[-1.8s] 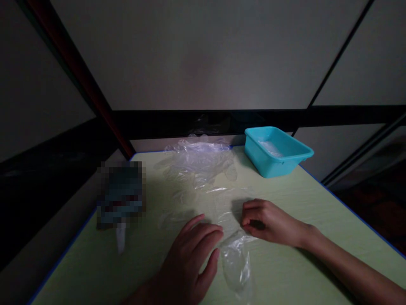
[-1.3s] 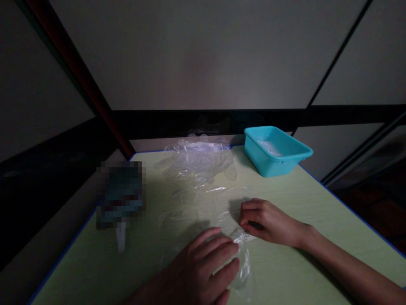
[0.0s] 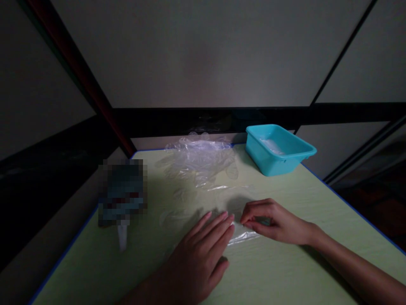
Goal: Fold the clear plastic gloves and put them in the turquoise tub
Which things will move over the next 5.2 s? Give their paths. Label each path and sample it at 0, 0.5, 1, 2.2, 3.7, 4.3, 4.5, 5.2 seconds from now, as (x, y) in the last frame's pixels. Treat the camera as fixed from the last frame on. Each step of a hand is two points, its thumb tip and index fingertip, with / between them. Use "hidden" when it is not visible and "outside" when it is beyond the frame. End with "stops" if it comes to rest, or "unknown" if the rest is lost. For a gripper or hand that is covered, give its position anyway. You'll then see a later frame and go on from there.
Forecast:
clear plastic glove: (214, 212) (215, 212) (217, 216) (220, 219) (239, 251) (226, 244) (225, 244) (222, 246)
left hand: (219, 257)/(238, 231) (227, 265)/(238, 243) (223, 253)/(226, 254) (209, 233)/(220, 219) (199, 236)/(240, 243) (192, 204)/(218, 194) (190, 203)/(221, 200) (200, 208)/(214, 201)
right hand: (246, 225)/(242, 230) (247, 241)/(240, 245) (254, 222)/(262, 229) (262, 232)/(262, 234) (275, 216)/(273, 216) (254, 202)/(257, 201) (254, 202)/(257, 201) (252, 204)/(255, 205)

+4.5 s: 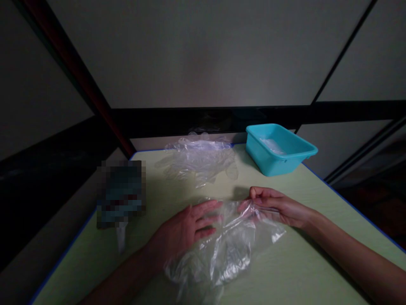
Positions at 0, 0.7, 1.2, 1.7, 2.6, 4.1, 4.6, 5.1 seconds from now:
clear plastic glove: (225, 246) (222, 247) (222, 249) (222, 249) (222, 253) (247, 268) (240, 261) (227, 241)
left hand: (190, 203)/(221, 201) (199, 210)/(214, 202) (202, 214)/(214, 203) (205, 220)/(218, 210) (207, 223)/(221, 218) (192, 269)/(239, 247) (179, 208)/(218, 211) (191, 201)/(205, 191)
right hand: (254, 203)/(257, 202) (253, 205)/(255, 206) (253, 206)/(254, 206) (253, 204)/(254, 204) (253, 204)/(253, 205) (284, 252)/(274, 252) (265, 218)/(249, 216) (251, 194)/(247, 183)

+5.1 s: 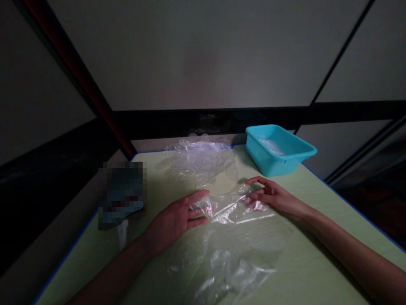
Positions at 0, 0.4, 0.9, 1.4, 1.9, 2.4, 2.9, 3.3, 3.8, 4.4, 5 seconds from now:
clear plastic glove: (227, 241) (226, 240) (227, 242) (255, 244) (228, 242) (227, 242) (224, 251) (224, 250) (222, 249) (224, 248) (227, 242)
left hand: (191, 202)/(205, 192) (188, 200)/(197, 188) (190, 201)/(205, 191) (160, 216)/(196, 199) (189, 197)/(197, 189) (187, 194)/(184, 178) (195, 201)/(195, 188) (202, 210)/(205, 194) (208, 217)/(206, 193) (209, 223)/(204, 196) unknown
right hand: (251, 195)/(247, 184) (257, 211)/(242, 193) (297, 229)/(252, 204) (290, 219)/(251, 203) (259, 201)/(246, 192) (254, 194)/(246, 188) (234, 250)/(220, 205) (228, 245)/(220, 203) (206, 225)/(203, 195) (207, 233)/(204, 198) (239, 218)/(232, 187)

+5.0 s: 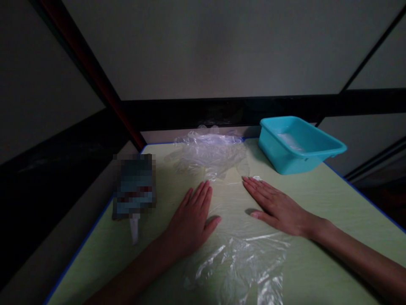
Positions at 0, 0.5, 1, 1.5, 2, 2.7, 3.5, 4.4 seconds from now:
clear plastic glove: (236, 239) (237, 238) (236, 238) (236, 238) (236, 235) (238, 236) (245, 237) (240, 236)
right hand: (250, 216)/(243, 184) (260, 208)/(254, 179) (260, 208)/(254, 179) (260, 208)/(253, 179) (259, 208)/(253, 179) (261, 199)/(256, 172) (254, 219)/(242, 192) (249, 250)/(234, 200)

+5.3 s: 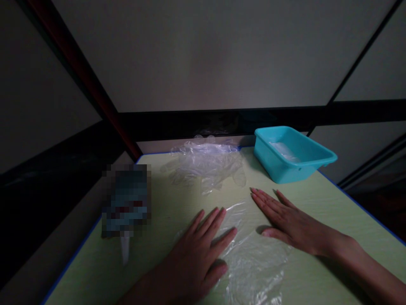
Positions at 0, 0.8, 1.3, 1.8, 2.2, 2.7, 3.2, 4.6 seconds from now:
clear plastic glove: (241, 252) (230, 247) (231, 251) (231, 248) (229, 247) (230, 247) (230, 246) (231, 238)
left hand: (222, 269)/(239, 233) (202, 229)/(203, 200) (214, 248)/(218, 210) (209, 240)/(213, 207) (205, 231)/(213, 209) (212, 240)/(224, 227) (213, 243)/(225, 232) outside

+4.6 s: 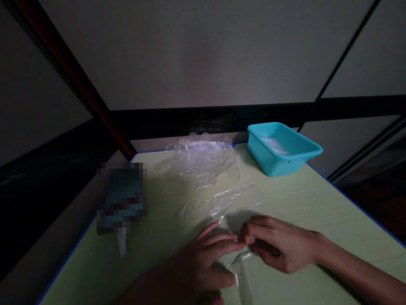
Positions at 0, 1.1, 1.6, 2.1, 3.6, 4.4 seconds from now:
left hand: (223, 302)/(237, 290) (214, 253)/(229, 253) (217, 250)/(227, 250) (211, 245)/(223, 243) (216, 262)/(234, 265) (199, 224)/(208, 207)
right hand: (260, 250)/(247, 252) (244, 233)/(243, 238) (244, 235)/(242, 242) (245, 227)/(244, 232) (245, 261)/(239, 270) (261, 213)/(254, 218)

